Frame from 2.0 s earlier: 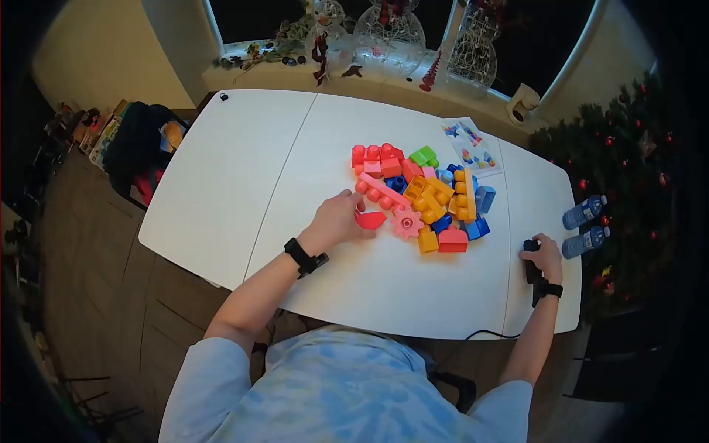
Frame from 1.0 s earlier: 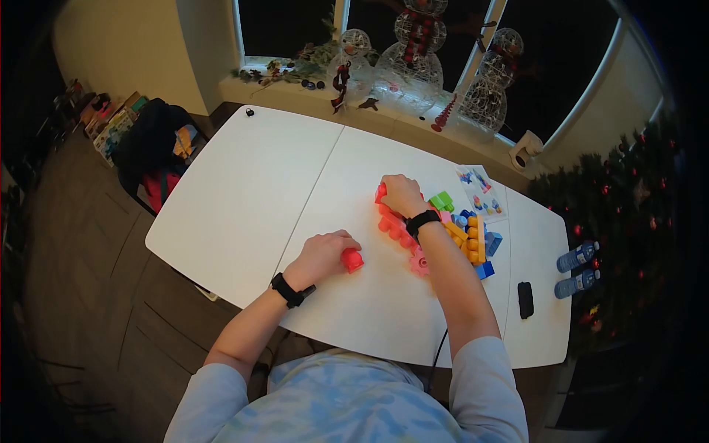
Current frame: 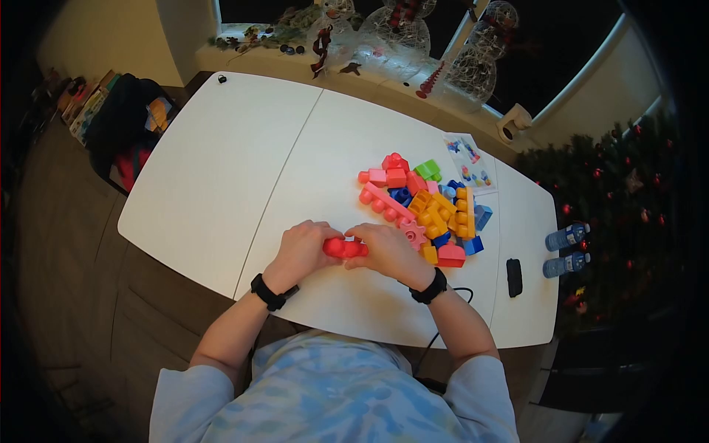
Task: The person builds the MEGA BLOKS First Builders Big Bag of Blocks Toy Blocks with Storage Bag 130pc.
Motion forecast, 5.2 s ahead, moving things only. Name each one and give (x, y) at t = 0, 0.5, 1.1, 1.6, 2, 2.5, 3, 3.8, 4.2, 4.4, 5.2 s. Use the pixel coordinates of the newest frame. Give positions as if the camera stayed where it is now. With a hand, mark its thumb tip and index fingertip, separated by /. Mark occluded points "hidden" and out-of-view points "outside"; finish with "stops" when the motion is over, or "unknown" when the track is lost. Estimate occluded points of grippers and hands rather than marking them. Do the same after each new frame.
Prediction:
red curved block: (333, 247) (336, 249) (339, 254) (341, 260) (342, 260) (341, 260) (339, 260) (341, 260) (342, 259) (341, 259) (330, 256)
red two-stud block: (354, 249) (368, 265) (368, 265) (368, 265) (368, 265) (368, 265) (368, 265) (368, 265) (368, 265) (368, 265) hidden
red sloped block: hidden (392, 162) (413, 231) (397, 270) (411, 279) stops
long pink four-stud block: (385, 205) (385, 205) (385, 205) (385, 205) (385, 205) (385, 205) (385, 205) (371, 195) (364, 216) (364, 214) (366, 264)
left hand: (338, 258)/(339, 238) (342, 257)/(342, 241) (345, 264)/(344, 248) (347, 272)/(349, 254) (348, 271)/(350, 253) (347, 270)/(350, 253) (344, 274)/(352, 243) (343, 267)/(346, 250) (345, 268)/(348, 250) (345, 268)/(349, 249) (338, 270)/(341, 248)
right hand: (351, 257)/(352, 235) (398, 157)/(387, 145) (412, 241)/(411, 217) (386, 278)/(383, 244) (541, 225)/(548, 196) (671, 258)/(673, 255) (491, 221)/(497, 205) (386, 206)/(385, 192) (371, 223)/(367, 207) (371, 217)/(372, 199) (386, 276)/(383, 259)

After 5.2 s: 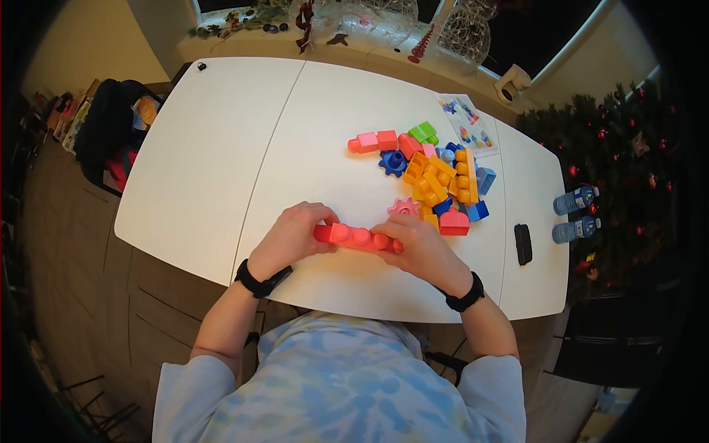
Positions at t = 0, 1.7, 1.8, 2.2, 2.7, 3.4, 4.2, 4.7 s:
long yellow four-stud block: (466, 177) (484, 161) (445, 179) (402, 204) (369, 224) stops
right hand: (382, 250)/(377, 232) (478, 180)/(492, 164) (452, 196)/(455, 174) (412, 216)/(409, 195) (387, 228)/(379, 214) (442, 170)/(438, 160) (548, 237)/(548, 226) unknown

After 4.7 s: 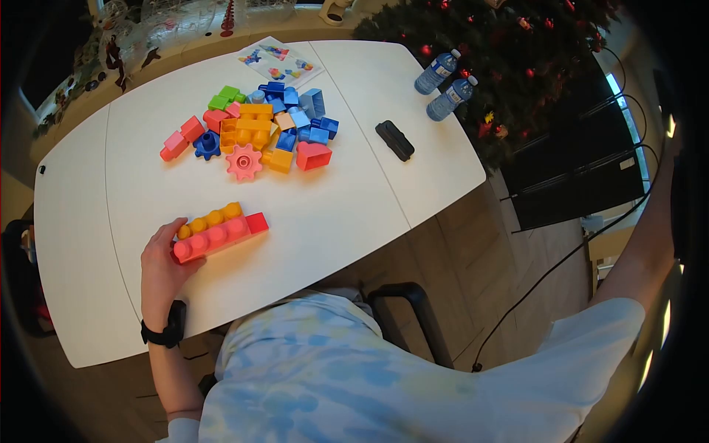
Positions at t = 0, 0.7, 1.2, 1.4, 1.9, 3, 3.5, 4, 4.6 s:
small pink one-stud block: (164, 149) (164, 149) (158, 155) (142, 155) (163, 224) (171, 232) stops
small pink one-stud block: (185, 131) (185, 131) (185, 131) (185, 131) (185, 131) (185, 131) (183, 134) (172, 134) (188, 216)
left hand: (197, 259)/(182, 217) (193, 254)/(178, 224) (196, 259)/(171, 214) (196, 260)/(170, 214) (195, 256)/(165, 212) (197, 258)/(171, 221) stops

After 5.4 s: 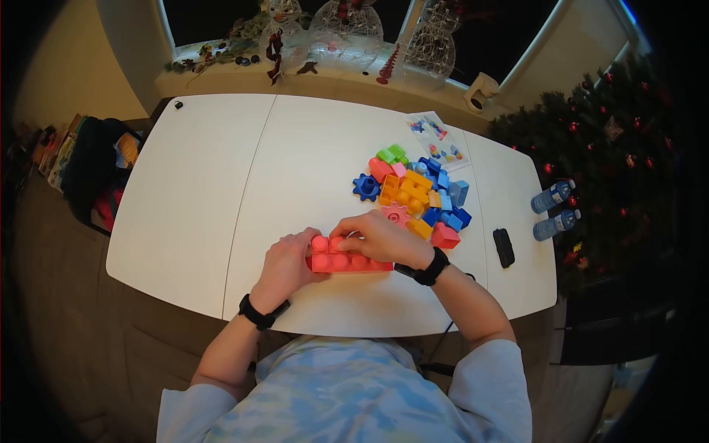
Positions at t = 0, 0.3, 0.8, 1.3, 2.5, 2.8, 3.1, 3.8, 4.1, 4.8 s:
small pink one-stud block: (380, 169) (380, 169) (373, 164) (372, 163) (358, 244) stops
small pink one-stud block: (399, 169) (399, 169) (399, 169) (399, 169) (399, 169) (399, 169) (399, 169) (394, 157) (381, 224) (374, 242)
right hand: (341, 244)/(335, 236) (373, 179)/(375, 170) (378, 162)/(384, 154) (373, 166)/(381, 153) (358, 238)/(360, 236) (360, 235)/(361, 230) (401, 153)/(406, 147) (393, 160)/(399, 151) (381, 230)/(378, 213) (376, 243)/(370, 235)

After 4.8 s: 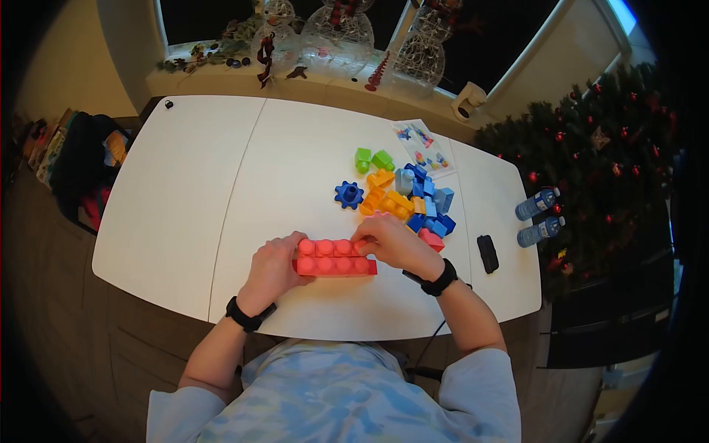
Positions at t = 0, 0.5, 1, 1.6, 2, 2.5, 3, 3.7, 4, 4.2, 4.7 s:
yellow two-stud block: (380, 178) (380, 178) (366, 165) (324, 254) stops
yellow two-stud block: (372, 202) (372, 202) (372, 202) (372, 202) (372, 202) (372, 202) (369, 192) (347, 250) (350, 247) (345, 255) (345, 254)
right hand: (361, 248)/(356, 239) (370, 166)/(386, 146) (360, 178)/(371, 150) (327, 271)/(320, 231) (326, 272)/(320, 236) (345, 228)/(353, 189) (367, 205)/(366, 179) (346, 268)/(338, 225) (347, 265)/(347, 231) (342, 274)/(343, 243) (343, 272)/(337, 234)

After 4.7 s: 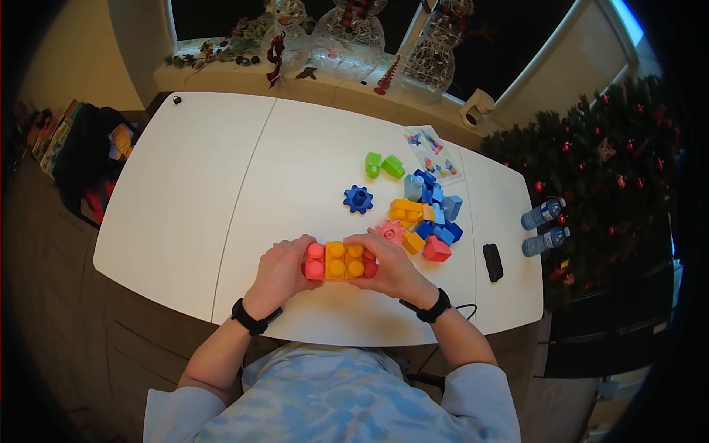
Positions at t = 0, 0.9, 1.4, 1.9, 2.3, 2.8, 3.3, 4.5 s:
long pink four-stud block: (317, 270) (317, 271) (343, 280) stops
small yellow one-stud block: (412, 241) (412, 241) (408, 242) (405, 242) (336, 235) (318, 247) stops
right hand: (351, 277)/(347, 239) (345, 279)/(342, 232) (390, 235)/(400, 213) (405, 243)/(408, 229) (343, 243)/(348, 219) (320, 254)/(312, 236) (394, 201)/(392, 183) (422, 202)/(431, 196)

